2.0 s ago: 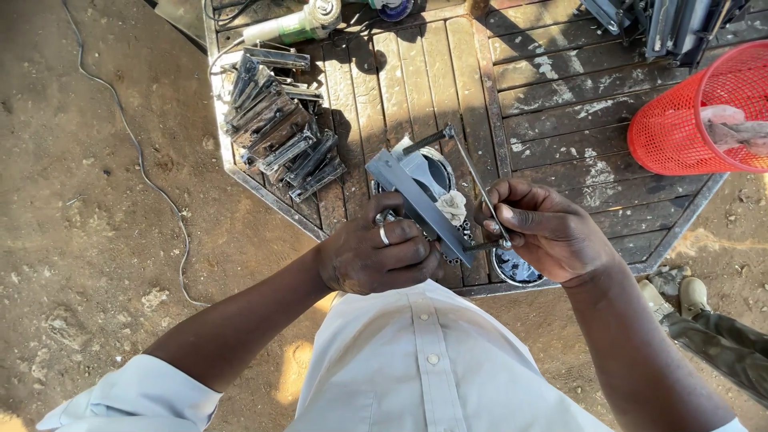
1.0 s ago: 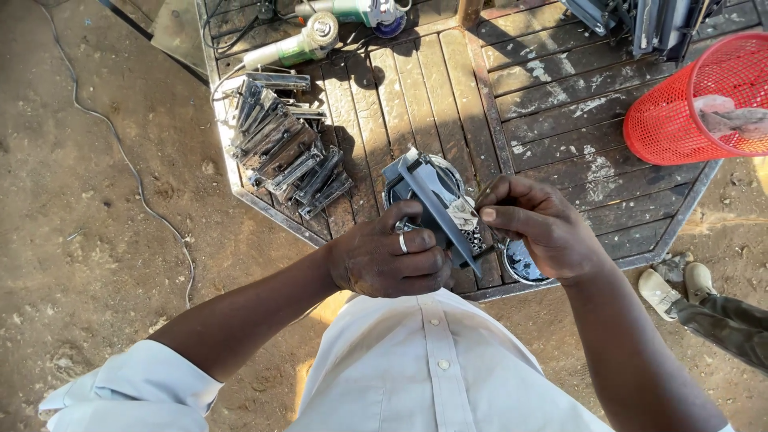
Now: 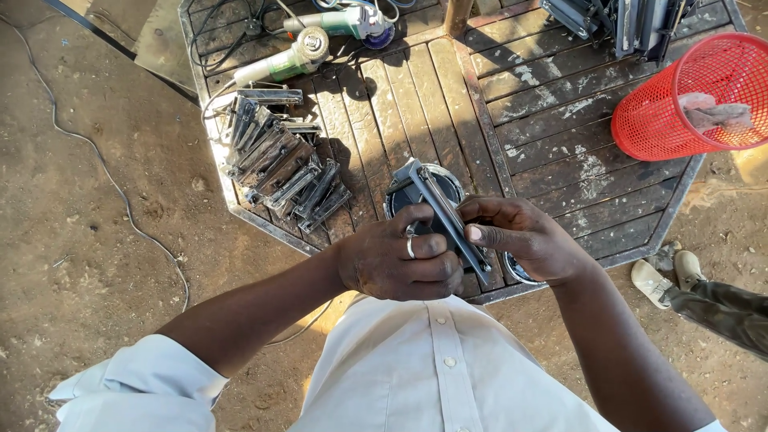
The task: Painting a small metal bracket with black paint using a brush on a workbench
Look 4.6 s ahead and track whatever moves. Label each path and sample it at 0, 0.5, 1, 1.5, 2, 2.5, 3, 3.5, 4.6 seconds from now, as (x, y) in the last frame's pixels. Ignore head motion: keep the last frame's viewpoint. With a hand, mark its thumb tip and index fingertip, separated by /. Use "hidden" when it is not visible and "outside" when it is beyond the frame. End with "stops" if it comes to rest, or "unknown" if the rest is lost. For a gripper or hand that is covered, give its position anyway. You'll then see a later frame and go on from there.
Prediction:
grey metal angle bracket: (444, 224) (441, 224) (454, 211) (474, 222) (472, 230) (438, 219) (380, 211) (366, 223) (380, 225)
metal strip with two bolts: (456, 218) (462, 222) (475, 211) (459, 218) (438, 226) (416, 232) (383, 232) (352, 232) (363, 227)
left hand: (463, 277)/(453, 276) (459, 257)/(464, 242) (407, 284)/(395, 197) (426, 223)/(449, 200) (439, 227)/(450, 214) (412, 226)/(422, 209) (359, 213)/(360, 202) (348, 229)/(349, 218) (367, 216)/(372, 213)
right hand: (470, 231)/(454, 232) (465, 226)/(444, 229) (484, 224)/(465, 222) (517, 254)/(441, 239) (473, 262)/(439, 246) (465, 233)/(421, 249) (484, 270)/(487, 266) (471, 268)/(479, 272) (425, 181)/(419, 176)

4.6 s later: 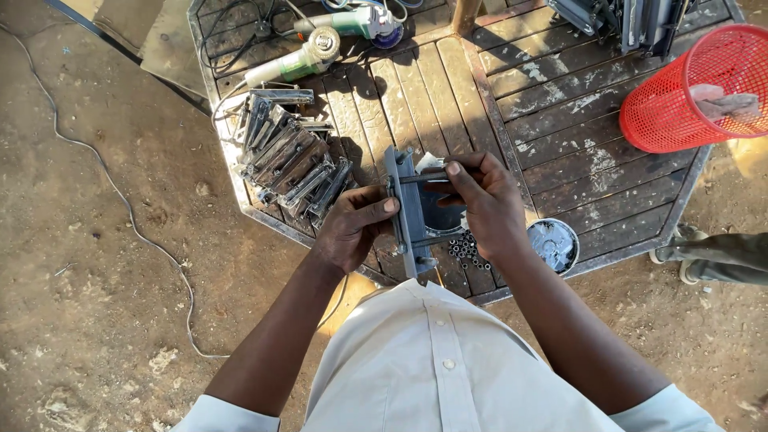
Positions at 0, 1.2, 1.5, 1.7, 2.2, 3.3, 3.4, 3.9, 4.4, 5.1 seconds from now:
grey metal angle bracket: (412, 212) (451, 240) (457, 250) (469, 254) (480, 273) (414, 298) (416, 294) (416, 282) (405, 272) (403, 259)
metal strip with two bolts: (395, 215) (433, 240) (441, 251) (451, 256) (463, 277) (396, 297) (399, 295) (397, 286) (387, 277) (385, 263)
small steel hex nut: (451, 175) (494, 205) (498, 215) (507, 217) (514, 236) (450, 261) (452, 256) (452, 238) (438, 224) (433, 215)
left hand: (399, 204)/(403, 201) (439, 224)/(445, 224) (444, 233)/(452, 230) (456, 240)/(464, 234) (463, 261)/(470, 257) (394, 285)/(407, 284) (398, 286)/(409, 281) (392, 275)/(407, 266) (383, 264)/(398, 252) (382, 252)/(397, 242)
right hand: (455, 168)/(448, 164) (512, 173)/(499, 230) (499, 209)/(493, 218) (512, 206)/(498, 217) (519, 214)/(508, 252) (489, 272)/(500, 269) (492, 275)/(498, 271) (484, 268)/(493, 270) (495, 256)/(497, 259) (458, 303)/(463, 286)

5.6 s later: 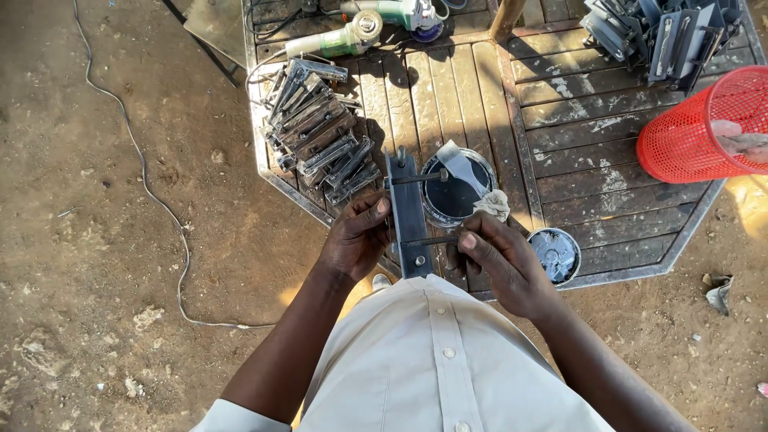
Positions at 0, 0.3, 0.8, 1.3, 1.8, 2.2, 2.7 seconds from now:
grey metal angle bracket: (409, 214) (413, 210) (419, 212) (414, 217) (408, 221) (414, 226) (424, 226)
metal strip with two bolts: (391, 215) (395, 211) (402, 213) (398, 216) (391, 220) (398, 224) (406, 225)
small steel hex nut: (443, 175) (448, 172) (454, 177) (454, 186) (445, 186) (453, 193) (462, 191)
small steel hex nut: (462, 238) (468, 231) (470, 236) (465, 247) (461, 248) (465, 256) (478, 254)
left hand: (391, 200)/(404, 197) (396, 197)/(408, 196) (402, 198)/(411, 200) (400, 202)/(407, 202) (392, 206)/(401, 205) (399, 208)/(408, 209) (409, 208)/(418, 209)
right hand: (469, 236)/(455, 253) (473, 237)/(467, 229) (474, 245)/(473, 235) (465, 251)/(457, 269) (461, 250)/(455, 257) (475, 241)/(462, 253) (469, 261)/(473, 252)

